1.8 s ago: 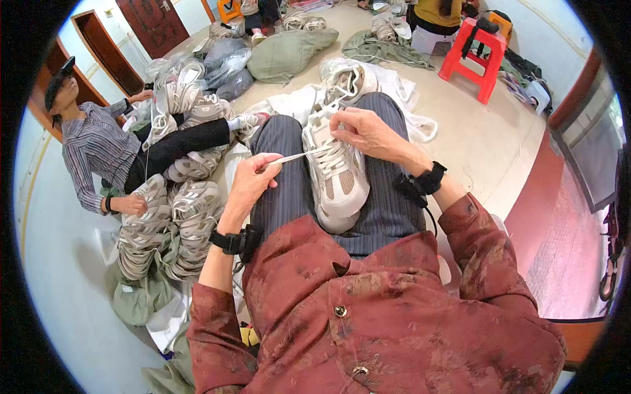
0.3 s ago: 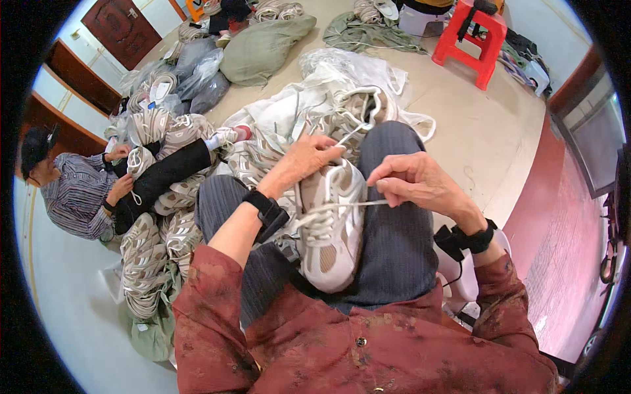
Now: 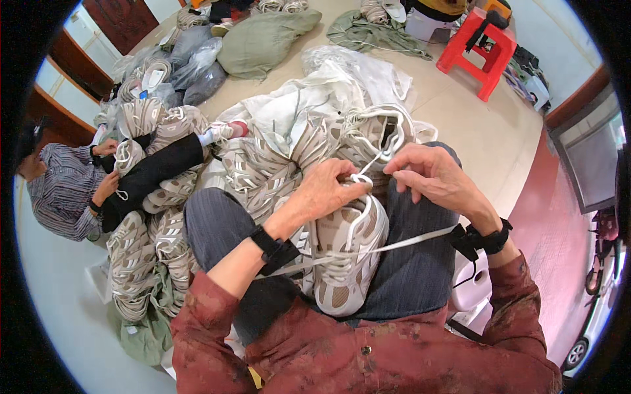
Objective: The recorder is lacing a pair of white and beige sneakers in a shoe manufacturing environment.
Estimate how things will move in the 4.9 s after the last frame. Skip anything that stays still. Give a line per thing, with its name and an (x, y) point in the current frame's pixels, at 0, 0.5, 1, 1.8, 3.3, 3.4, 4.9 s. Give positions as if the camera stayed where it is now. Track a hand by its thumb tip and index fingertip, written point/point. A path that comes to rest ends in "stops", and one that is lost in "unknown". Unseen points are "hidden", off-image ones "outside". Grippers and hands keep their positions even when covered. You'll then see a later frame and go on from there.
stack of white and beige sneaker uppers: (347, 246) (339, 240) (344, 232) (378, 217) (403, 181) (403, 178) (392, 206)
stack of white and beige sneaker uppers: (367, 138) (367, 138) (367, 138) (403, 142) (440, 118) (442, 114) (422, 136)
large tied bundle of sneaker uppers: (271, 167) (271, 167) (271, 167) (271, 167) (298, 166) (296, 164) (290, 132)
left hand: (364, 187)/(351, 178) (339, 200)/(335, 188) (274, 179)/(282, 169) (233, 162)/(241, 163) (282, 144)/(276, 148) (272, 146)/(268, 149) (281, 140)/(278, 143)
right hand: (398, 175)/(390, 174) (366, 183)/(358, 174) (370, 173)/(378, 174) (488, 124)/(480, 123) (500, 138)/(498, 142) (501, 134)/(498, 138) (490, 124)/(482, 121)

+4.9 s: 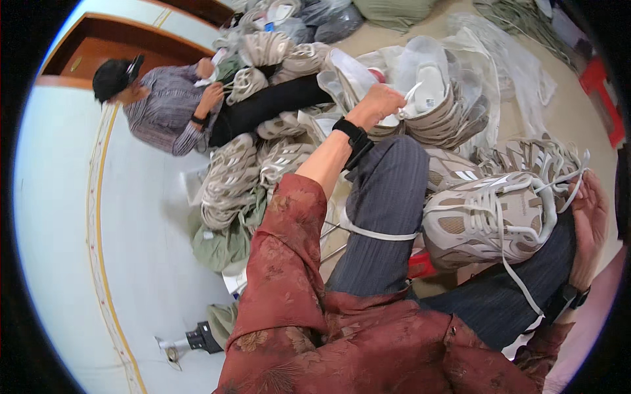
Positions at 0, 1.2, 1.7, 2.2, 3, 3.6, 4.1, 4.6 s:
stack of white and beige sneaker uppers: (483, 212) (487, 207) (473, 192) (506, 190) (494, 190) (429, 190) (452, 191) (456, 170)
stack of white and beige sneaker uppers: (532, 160) (519, 176) hidden hidden hidden (454, 145) (487, 147) (485, 133)
large tied bundle of sneaker uppers: (414, 103) (267, 153) (186, 223) (228, 213) (214, 217) stops
left hand: (403, 109)/(400, 110) (186, 94)/(193, 79) (88, 189)/(92, 181) (198, 231)/(201, 230) (266, 225)/(250, 212) (259, 196)/(261, 189) (311, 161)/(314, 147) (316, 156)/(319, 145)
right hand: (592, 180)/(587, 172) (564, 167)/(558, 149) (530, 127)/(526, 120) (545, 140)/(543, 129) (533, 134)/(532, 128) (506, 127)/(513, 140) (550, 153)/(544, 160) (509, 145)/(511, 157)

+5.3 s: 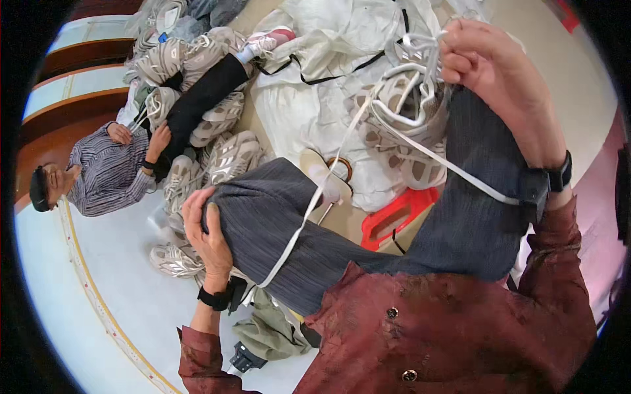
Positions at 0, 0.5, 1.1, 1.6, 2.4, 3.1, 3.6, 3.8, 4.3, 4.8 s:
stack of white and beige sneaker uppers: (404, 118) (400, 144) (411, 147) (408, 137) (419, 119) hidden hidden hidden hidden (416, 117)
stack of white and beige sneaker uppers: (431, 57) (418, 64) (457, 51) (484, 43) (489, 56) (472, 54) (476, 55) (473, 53) (474, 58) (439, 57)
left hand: (212, 206)/(211, 193) (214, 202)/(213, 188) (312, 355)/(313, 342) unknown
right hand: (453, 42)/(453, 46) (449, 40)/(453, 51) (433, 43)/(444, 48) (427, 42)/(434, 49) (407, 44)/(414, 53) (391, 39)/(387, 48) (393, 36)/(395, 42) (391, 33)/(394, 39) (391, 45)/(397, 48) (450, 41)/(457, 54)

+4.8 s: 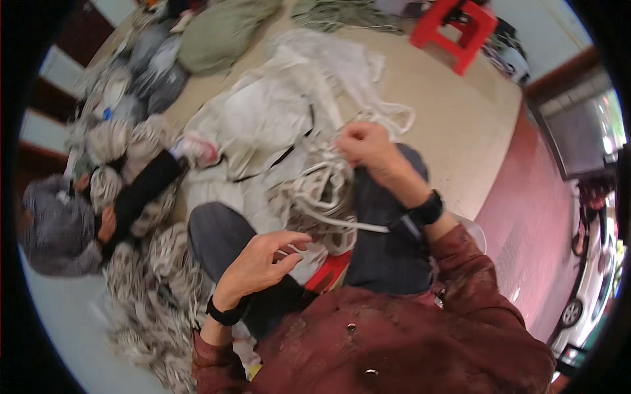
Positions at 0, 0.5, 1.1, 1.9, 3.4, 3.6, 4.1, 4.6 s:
stack of white and beige sneaker uppers: (317, 202) (293, 240) (247, 310) (286, 253) stops
stack of white and beige sneaker uppers: (330, 153) (296, 184) (245, 275) (254, 195) stops
left hand: (296, 255)/(306, 238) (268, 285)/(272, 273) (250, 303)/(255, 298) (264, 236)/(267, 219) (278, 206)/(289, 211) (279, 207)/(291, 217) (277, 206)/(284, 217) (277, 205)/(282, 211)
right hand: (336, 142)/(342, 150) (313, 170)/(338, 179) (214, 237)/(249, 245) (293, 205)/(300, 198) (286, 206)/(294, 213) (292, 204)/(300, 210) (303, 217)/(310, 217) (354, 166)/(350, 174)

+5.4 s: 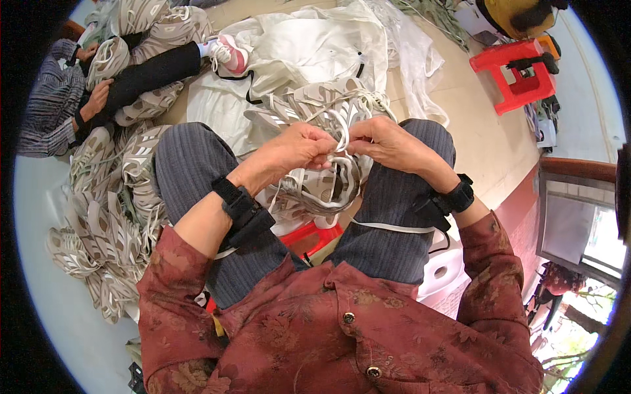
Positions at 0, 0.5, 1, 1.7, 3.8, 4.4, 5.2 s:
left hand: (337, 143)/(339, 155) (300, 173)/(286, 182) (324, 165)/(305, 181) (324, 144)/(312, 161) (341, 128)/(332, 145) (349, 129)/(342, 144) (349, 157)/(337, 173)
right hand: (351, 147)/(350, 146) (365, 98)/(359, 108) (370, 90)/(363, 98) (405, 85)/(394, 91) (412, 74)/(405, 80) (428, 70)/(422, 73) (410, 135)/(413, 140)

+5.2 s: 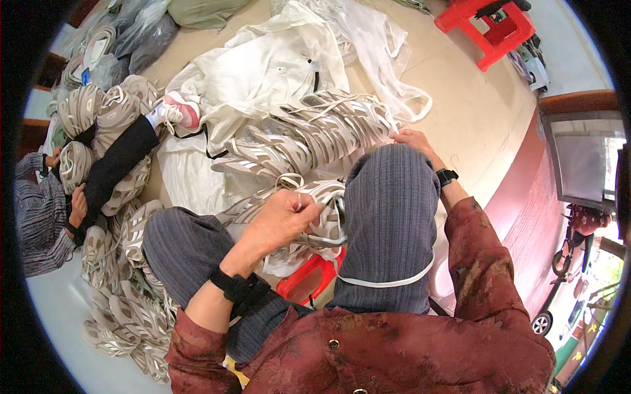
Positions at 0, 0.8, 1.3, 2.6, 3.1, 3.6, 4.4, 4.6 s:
stack of white and beige sneaker uppers: (315, 136) (313, 140) (309, 140) (309, 135) (256, 119) (261, 118) stops
left hand: (320, 203)/(312, 223) (227, 174)/(222, 180) (258, 173)/(255, 180) (290, 168)/(293, 169) (255, 150)/(252, 148) (260, 147)/(258, 144) stops
right hand: (392, 134)/(396, 139) (397, 117)/(404, 108) (393, 119)/(393, 107) (383, 124)/(381, 120) (317, 84)/(314, 77) (311, 89)/(316, 69) (301, 106)/(312, 64) (300, 96)/(311, 61)

